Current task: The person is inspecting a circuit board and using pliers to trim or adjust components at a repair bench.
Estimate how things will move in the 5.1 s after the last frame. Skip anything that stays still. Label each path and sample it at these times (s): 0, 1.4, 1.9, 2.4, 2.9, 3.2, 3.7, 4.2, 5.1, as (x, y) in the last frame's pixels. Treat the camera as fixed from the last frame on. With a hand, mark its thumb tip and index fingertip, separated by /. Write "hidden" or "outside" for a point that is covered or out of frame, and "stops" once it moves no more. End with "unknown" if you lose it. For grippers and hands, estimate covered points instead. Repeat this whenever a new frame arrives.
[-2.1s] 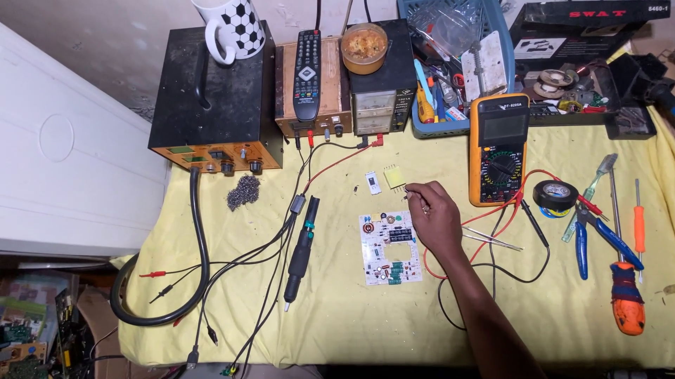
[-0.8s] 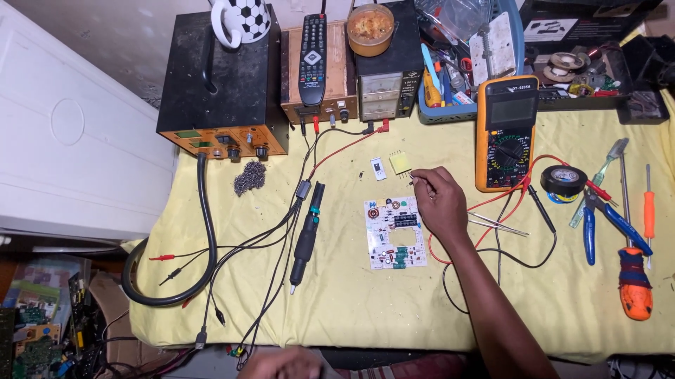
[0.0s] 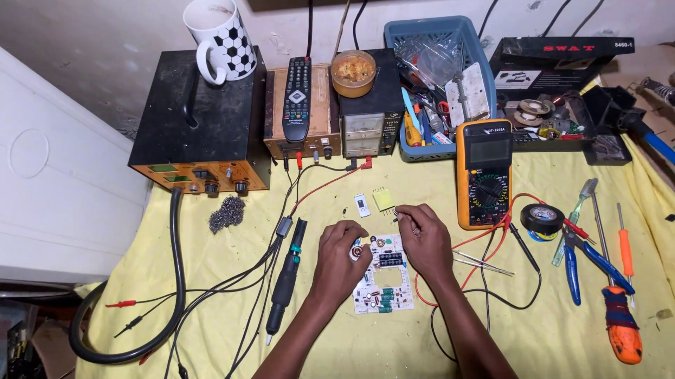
white circuit board: (382, 274) (379, 262) (373, 256) (374, 230) stops
left hand: (367, 248)/(367, 239) (365, 239)/(367, 228) (357, 227)/(345, 213) (341, 220)/(340, 204) (337, 221)/(339, 202) (342, 226)/(339, 202) (345, 226)/(340, 201) (344, 231)/(340, 202) (346, 226)/(339, 201)

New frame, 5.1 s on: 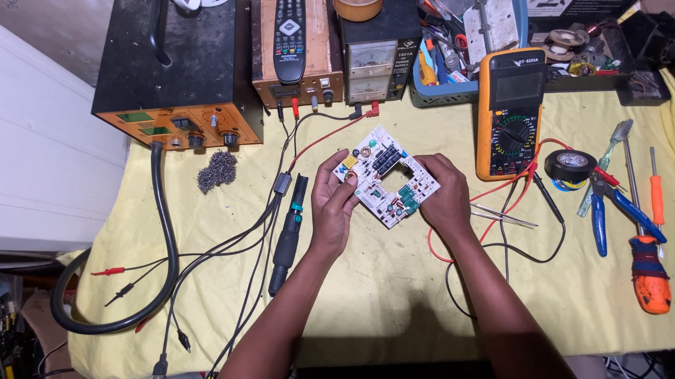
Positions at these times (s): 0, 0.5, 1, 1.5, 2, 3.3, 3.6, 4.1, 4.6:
white circuit board: (387, 177) (386, 176) (387, 175) (386, 175) (381, 175) (373, 180) (373, 177) (373, 175) (370, 182)
left hand: (355, 180)/(345, 152) (364, 181)/(345, 148) (365, 180)/(348, 151) (365, 177)/(348, 148) (363, 179)/(344, 152) (362, 184)/(345, 156) (361, 184)/(342, 157) (365, 183)/(343, 158) (365, 188)/(343, 158)

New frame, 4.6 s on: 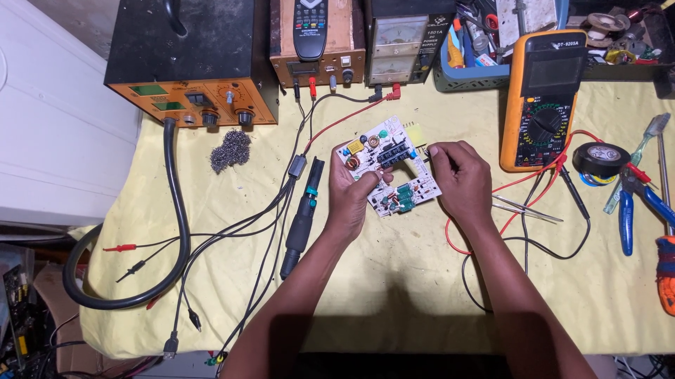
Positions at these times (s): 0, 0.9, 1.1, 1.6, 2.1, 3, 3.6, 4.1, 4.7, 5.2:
white circuit board: (389, 168) (380, 149) (377, 150) (380, 150) (389, 147) (389, 144) (389, 143) (388, 142) (390, 143) (391, 148)
blue-handled cutting pliers: (637, 203) (637, 203) (637, 203) (637, 203) (637, 203) (418, 189) stops
left hand: (384, 175)/(362, 142) (353, 154)/(348, 141) (345, 154)/(345, 144) (344, 154)/(348, 144) (352, 155)/(355, 139) (362, 162)/(358, 137) (362, 163)/(353, 134) (369, 164)/(359, 132) (370, 168)/(361, 138) (362, 163)/(364, 141)
right hand: (436, 149)/(429, 149) (435, 150)/(430, 147) (436, 148)/(426, 149) (500, 133)/(505, 110) (608, 231)/(649, 191) (415, 210)/(420, 164) (410, 203)/(416, 164) (406, 204)/(414, 163) (407, 198)/(409, 168) (418, 201)/(418, 166)

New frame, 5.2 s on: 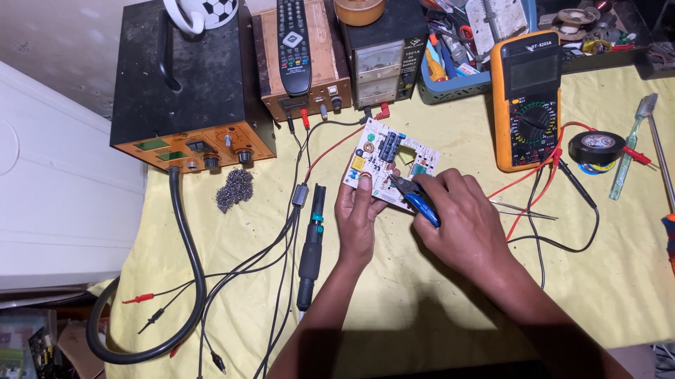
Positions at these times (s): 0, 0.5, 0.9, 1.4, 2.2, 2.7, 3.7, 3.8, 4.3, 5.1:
white circuit board: (390, 165) (391, 163) (390, 162) (390, 162) (388, 171) (391, 197) (397, 197) stops
blue-handled cutting pliers: (419, 200) (419, 200) (415, 197) (419, 198) (436, 191) (438, 188) (449, 183) (447, 183) (452, 186) (460, 175)
left hand: (364, 184)/(363, 162) (370, 186)/(358, 159) (377, 188)/(361, 159) (372, 187)/(359, 158) (356, 182)/(361, 164) (359, 175)/(378, 178) (365, 183)/(382, 177) (367, 186)/(383, 178) (377, 190)/(388, 178) (367, 184)/(382, 175)
right hand: (424, 214)/(419, 180) (422, 218)/(419, 179) (412, 212)/(413, 178) (414, 210)/(405, 182) (433, 210)/(424, 172) (440, 204)/(432, 163) (454, 196)/(450, 161) (451, 194)/(454, 162) (451, 197)/(449, 166) (465, 192)/(459, 163)

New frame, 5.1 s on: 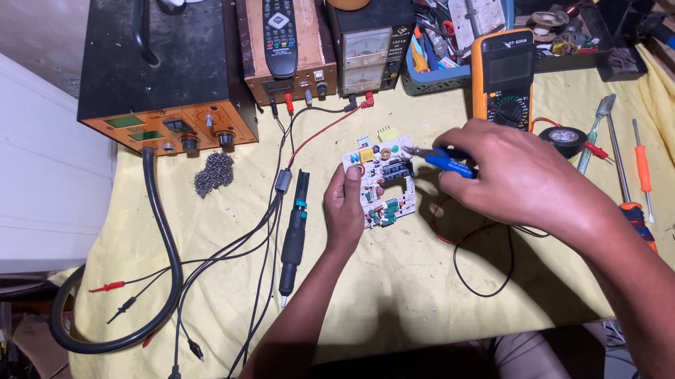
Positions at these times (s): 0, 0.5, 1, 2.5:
white circuit board: (382, 182) (375, 169) (376, 160) (376, 157)
blue-handled cutting pliers: (444, 161) (447, 209) (440, 209) (395, 188)
left hand: (353, 170)/(368, 162) (345, 162)/(356, 155) (364, 167)/(360, 155) (378, 179)/(363, 164)
right hand: (449, 176)/(443, 150) (441, 220)/(435, 191) (432, 226)/(433, 188) (392, 196)/(397, 173)

